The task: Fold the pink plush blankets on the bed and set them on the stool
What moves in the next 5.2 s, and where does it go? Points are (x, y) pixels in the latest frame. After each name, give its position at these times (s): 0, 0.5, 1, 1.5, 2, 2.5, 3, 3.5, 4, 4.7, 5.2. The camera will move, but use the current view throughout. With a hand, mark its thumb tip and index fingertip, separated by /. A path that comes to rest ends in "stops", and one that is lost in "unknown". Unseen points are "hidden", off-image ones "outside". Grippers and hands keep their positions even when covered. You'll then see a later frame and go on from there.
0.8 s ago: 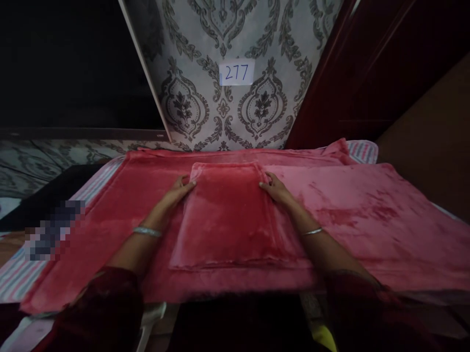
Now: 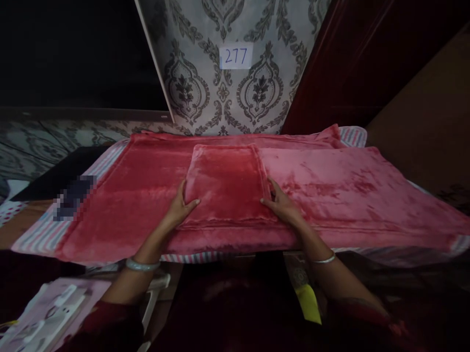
left hand: (199, 197)/(186, 178) (206, 198)/(205, 182) (217, 214)/(215, 194) (238, 174)/(237, 163) (226, 175)/(217, 165) (226, 153)/(224, 144) (219, 157)/(212, 150) (207, 160)/(201, 152) (234, 190)/(230, 176) (244, 205)/(241, 188) (225, 229)/(217, 207)
right hand: (260, 199)/(265, 177) (255, 202)/(256, 183) (244, 220)/(244, 202) (242, 169)/(239, 159) (240, 174)/(239, 165) (242, 150)/(240, 140) (240, 159)/(240, 152) (242, 156)/(241, 148) (241, 181)/(239, 170) (248, 194)/(244, 182) (248, 200)/(245, 187)

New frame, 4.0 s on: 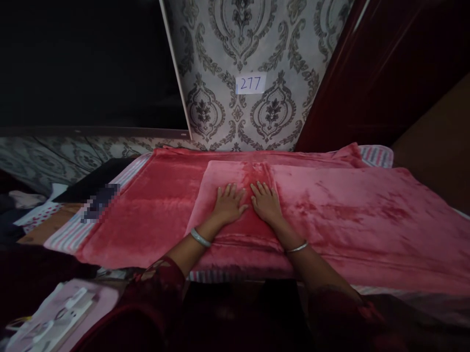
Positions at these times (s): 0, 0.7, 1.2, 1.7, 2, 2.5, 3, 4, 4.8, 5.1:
left hand: (244, 205)/(242, 190) (254, 221)/(252, 203) (234, 245)/(227, 221) (240, 188)/(241, 175) (246, 191)/(246, 181) (231, 189)/(227, 180) (254, 169)/(255, 163) (264, 185)/(261, 177) (263, 221)/(262, 201) (257, 237)/(255, 218)
right hand: (253, 196)/(251, 184) (259, 210)/(256, 197) (260, 216)/(256, 202) (256, 182)/(252, 172) (253, 187)/(250, 179) (256, 177)/(255, 166) (273, 159)/(269, 153) (282, 162)/(272, 156) (270, 169)/(270, 163) (266, 183)/(265, 176)

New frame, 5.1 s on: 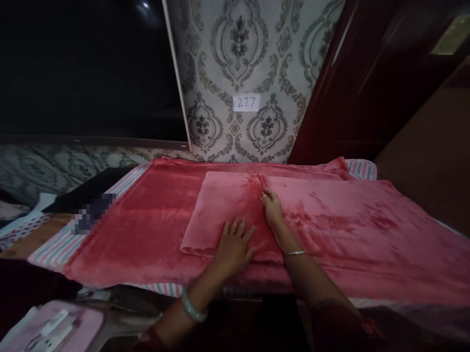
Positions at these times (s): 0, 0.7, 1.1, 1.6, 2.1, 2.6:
small folded pink plush blanket: (229, 210) (228, 215) (228, 219) (218, 205) (163, 229) (160, 217)
left hand: (255, 248)/(253, 229) (187, 228)/(186, 223) (201, 233)/(198, 218) (171, 229)/(166, 208) (110, 242)/(108, 234) (207, 248)/(210, 224)
right hand: (263, 194)/(261, 187) (232, 182)/(229, 169) (232, 185)/(230, 181) (225, 158)/(226, 155) (183, 185)/(183, 178) (202, 183)/(202, 178)

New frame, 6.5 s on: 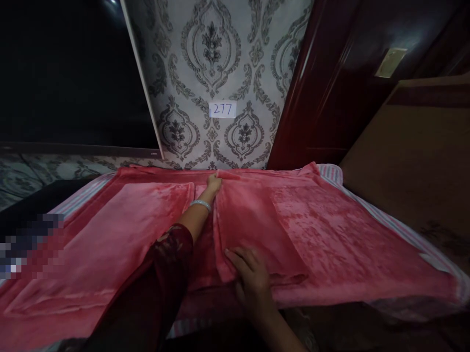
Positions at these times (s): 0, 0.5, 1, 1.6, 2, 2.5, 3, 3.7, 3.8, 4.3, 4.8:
long pink plush blanket: (253, 229) (247, 230) (247, 229) (248, 233) (247, 231) (244, 230) (242, 230) stops
left hand: (224, 173)/(224, 175) (217, 178)/(217, 181) (220, 199)/(215, 198) (219, 221)/(211, 220) (217, 206)/(213, 203) (215, 190)/(215, 182) (213, 193)/(212, 183) (233, 216)/(226, 200) (234, 213)/(228, 199) (237, 195)/(227, 186) (214, 192)/(209, 188)
right hand: (241, 281)/(221, 254) (227, 282)/(206, 259) (217, 288)/(205, 264) (217, 273)/(207, 274) (209, 288)/(199, 275) (209, 278)/(195, 269) (200, 290)/(198, 279) (248, 218)/(250, 204) (251, 209)/(250, 201) (241, 195)/(241, 188) (242, 193)/(240, 188)

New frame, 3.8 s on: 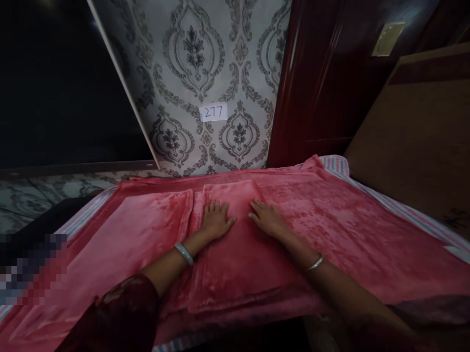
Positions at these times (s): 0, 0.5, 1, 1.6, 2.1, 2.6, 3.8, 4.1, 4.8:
left hand: (234, 216)/(227, 203) (236, 197)/(226, 189) (213, 196)/(208, 192) (203, 192)/(203, 188) (209, 203)/(201, 188) (215, 216)/(201, 195) (208, 263)/(201, 226) (235, 258)/(242, 231) (230, 284)/(218, 254)
right hand: (251, 211)/(249, 202) (241, 197)/(240, 190) (241, 195)/(240, 189) (249, 199)/(249, 191) (251, 203)/(253, 194) (255, 233)/(252, 220) (300, 287)/(278, 271) (300, 260)/(283, 242) (261, 254)/(255, 236)

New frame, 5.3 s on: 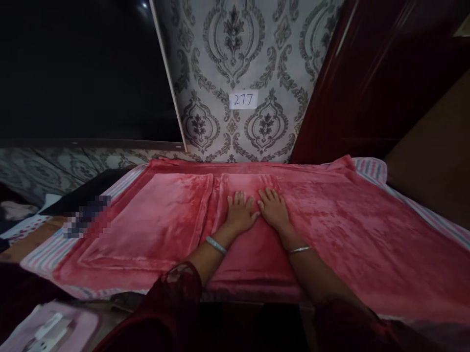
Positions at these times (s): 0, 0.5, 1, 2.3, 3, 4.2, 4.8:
long pink plush blanket: (253, 223) (253, 223) (253, 223) (253, 223) (253, 223) (174, 201) (143, 226)
left hand: (260, 210)/(253, 195) (249, 199)/(238, 187) (239, 184)/(229, 178) (232, 273)/(230, 244) (204, 221)/(202, 206) (183, 255)/(170, 230) (76, 254)/(86, 259)
right hand: (260, 197)/(259, 188) (262, 187)/(260, 185) (255, 184)/(256, 179) (266, 225)/(265, 210) (290, 226)/(288, 216) (144, 165)/(150, 158) (206, 201)/(209, 196)

